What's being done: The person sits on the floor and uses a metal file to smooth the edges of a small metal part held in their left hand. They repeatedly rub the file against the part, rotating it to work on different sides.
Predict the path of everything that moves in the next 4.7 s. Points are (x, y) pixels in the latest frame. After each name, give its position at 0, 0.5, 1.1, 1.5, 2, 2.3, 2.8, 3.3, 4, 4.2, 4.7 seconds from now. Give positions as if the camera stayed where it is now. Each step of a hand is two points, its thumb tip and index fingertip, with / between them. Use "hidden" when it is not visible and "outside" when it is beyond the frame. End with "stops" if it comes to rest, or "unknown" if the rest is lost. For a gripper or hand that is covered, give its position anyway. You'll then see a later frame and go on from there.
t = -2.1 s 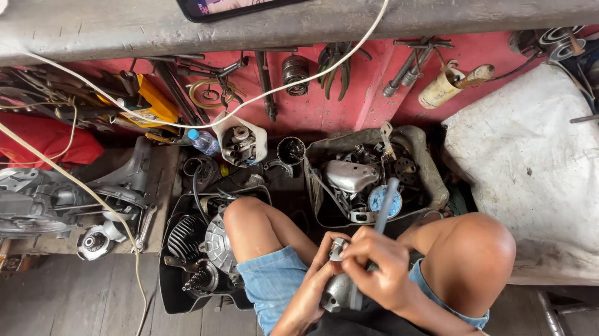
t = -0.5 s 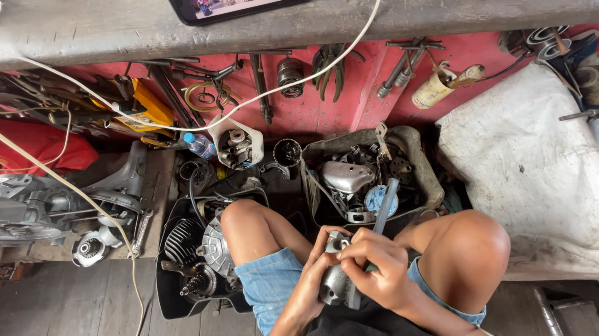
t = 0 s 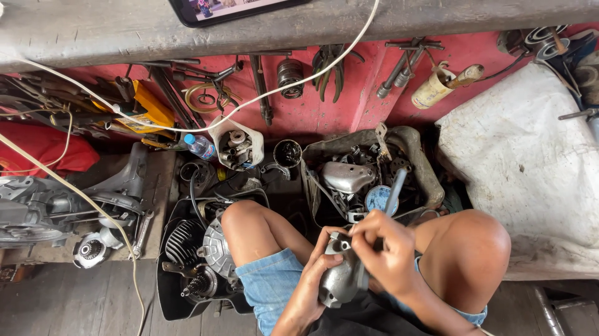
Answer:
small silver cast metal housing: (342, 273) (332, 275) (330, 272) (336, 268) (329, 270) (331, 271) (343, 271) (342, 274) (351, 275) (343, 274) (342, 274)
long grey file-like tool: (389, 207) (371, 222) (377, 218) (391, 205) (380, 225) (378, 225) (394, 203) (385, 221) (402, 205) (392, 226) (387, 213)
right hand: (353, 237)/(353, 236) (341, 250)/(340, 251) (341, 245)/(339, 246) (355, 226)/(352, 226) (340, 254)/(343, 260) (340, 260)/(343, 263) (357, 224)/(362, 231) (353, 257)/(357, 258) (369, 229)/(371, 233) (356, 261)/(361, 266) (358, 247)/(362, 249)

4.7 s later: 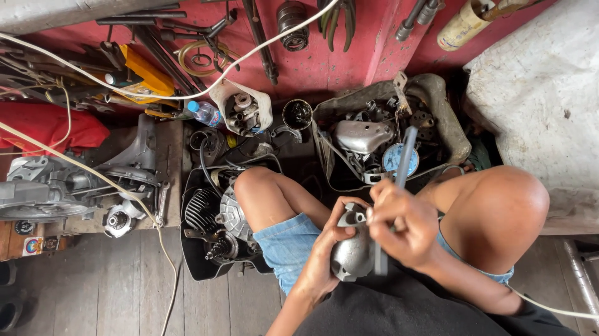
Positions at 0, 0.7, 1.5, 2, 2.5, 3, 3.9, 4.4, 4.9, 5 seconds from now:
small silver cast metal housing: (352, 247) (350, 248) (352, 249) (347, 250) (344, 246) (346, 247) (335, 238) (350, 241) (339, 242) (349, 240)
long grey file-like tool: (401, 182) (391, 192) (396, 172) (391, 187) (384, 180) (391, 178) (383, 194) (411, 168) (391, 195) (410, 170)
left hand: (349, 233)/(363, 207) (354, 231)/(366, 207) (348, 231)/(361, 209) (346, 232)/(361, 211) (342, 229)/(355, 205) (342, 231)/(358, 207) (337, 221)/(349, 204) stops
right hand: (368, 220)/(372, 223) (359, 240)/(365, 242) (368, 212)/(363, 219) (361, 231)/(353, 236) (356, 225)/(349, 228) (363, 220)/(354, 226) (343, 246)/(347, 248) (365, 200)/(363, 205) (348, 234)/(349, 246) (362, 201)/(360, 204)

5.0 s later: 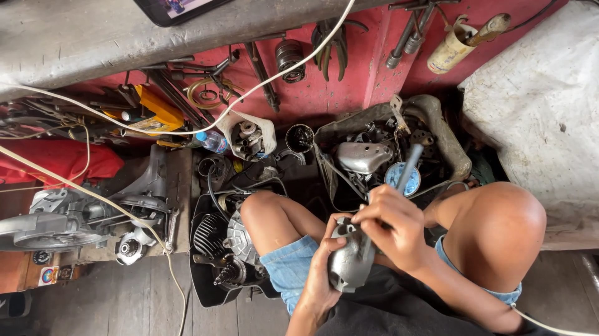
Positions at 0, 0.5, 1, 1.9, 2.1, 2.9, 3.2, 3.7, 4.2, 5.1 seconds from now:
small silver cast metal housing: (351, 258) (339, 255) (351, 260) (343, 254) (345, 261) (345, 256) (342, 257) (349, 257) (344, 257) (349, 260)
long grey file-like tool: (402, 187) (374, 217) (395, 187) (376, 216) (387, 200) (383, 199) (380, 204) (390, 197) (379, 203) (392, 201)
left hand: (341, 242)/(352, 223) (341, 241)/(353, 227) (344, 241)/(356, 223) (345, 240)/(357, 226) (344, 238)/(355, 228) (340, 230)/(350, 220) (342, 231)/(354, 223) (341, 234)/(356, 229) stops
right hand: (359, 218)/(357, 221) (335, 265)/(335, 267) (350, 219)/(350, 227) (344, 253)/(350, 270) (342, 259)/(347, 272) (342, 240)/(348, 250) (341, 249)/(346, 254) (348, 241)/(353, 248) (347, 245)/(355, 255) (355, 241)/(359, 250)

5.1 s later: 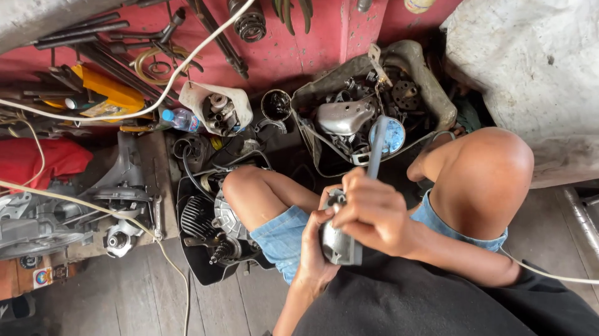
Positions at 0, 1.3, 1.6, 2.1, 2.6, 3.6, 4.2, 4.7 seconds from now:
small silver cast metal housing: (335, 235) (355, 229) (359, 223) (358, 223) (364, 227) (346, 212) (371, 252) (423, 276)
long grey file-like tool: (373, 172) (479, 117) (416, 181) (412, 185) (429, 162) (388, 185) (448, 189) (546, 281)
left hand: (329, 212)/(342, 203) (335, 205)/(358, 189) (342, 201)/(367, 185) (353, 206)/(372, 187) (361, 213)/(370, 187) (339, 217)/(358, 191) (373, 232)/(390, 204) (430, 265)/(454, 243)
right hand: (336, 219)/(340, 229) (415, 145)/(420, 163) (370, 207)/(366, 237) (365, 214)/(355, 243) (376, 184)/(364, 205) (344, 205)/(341, 235) (390, 221)/(385, 240) (460, 284)/(446, 303)

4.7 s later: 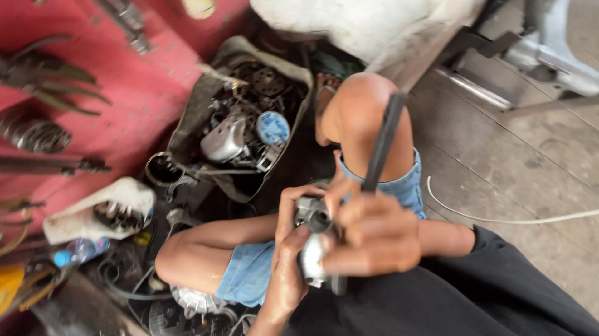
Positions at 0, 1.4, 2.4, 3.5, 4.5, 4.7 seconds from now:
small silver cast metal housing: (313, 245) (337, 207) (335, 196) (360, 199) (379, 171) (379, 172)
long grey file-like tool: (371, 185) (411, 110) (393, 131) (409, 114) (465, 121) (465, 112)
left hand: (306, 235)/(321, 194) (326, 188)/(339, 162) (334, 189)/(341, 159) (349, 172)/(358, 148) (368, 146)/(387, 134) (375, 146)/(387, 130)
right hand: (317, 243)/(318, 266) (359, 158)/(363, 174) (352, 179)/(354, 194) (357, 174)/(361, 177) (382, 150)/(383, 149) (388, 135)/(389, 145)

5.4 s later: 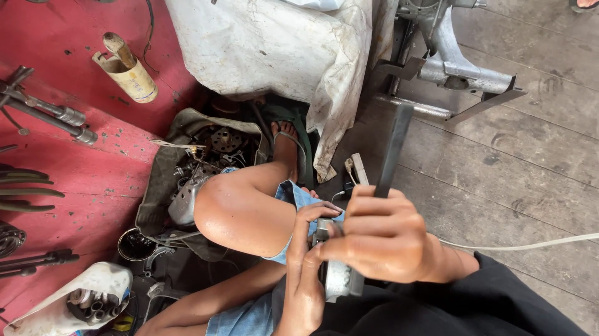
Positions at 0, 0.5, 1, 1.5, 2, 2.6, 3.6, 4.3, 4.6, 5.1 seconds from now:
small silver cast metal housing: (335, 271) (320, 251) (325, 231) (315, 233) (315, 233) (313, 235) (310, 242) (314, 263) (312, 278) (274, 277)
long grey file-like tool: (382, 190) (351, 219) (365, 200) (352, 215) (353, 231) (349, 234) (348, 228) (366, 212) (364, 209) (303, 263)
left hand: (322, 248)/(338, 217) (329, 255)/(344, 205) (331, 258)/(335, 210) (330, 252)/(331, 210) (317, 249)/(332, 214) (314, 250)/(327, 215) (310, 257)/(322, 222) (307, 264)/(316, 224) (304, 266)/(310, 227) (271, 292)/(276, 247)
right hand: (318, 241)/(320, 252) (316, 274)/(328, 284) (305, 260)/(304, 275) (301, 270)/(300, 280) (300, 285)/(300, 299) (301, 289)/(305, 302) (300, 268)/(306, 293) (301, 253)/(304, 272) (308, 242)/(303, 270) (266, 316)/outside

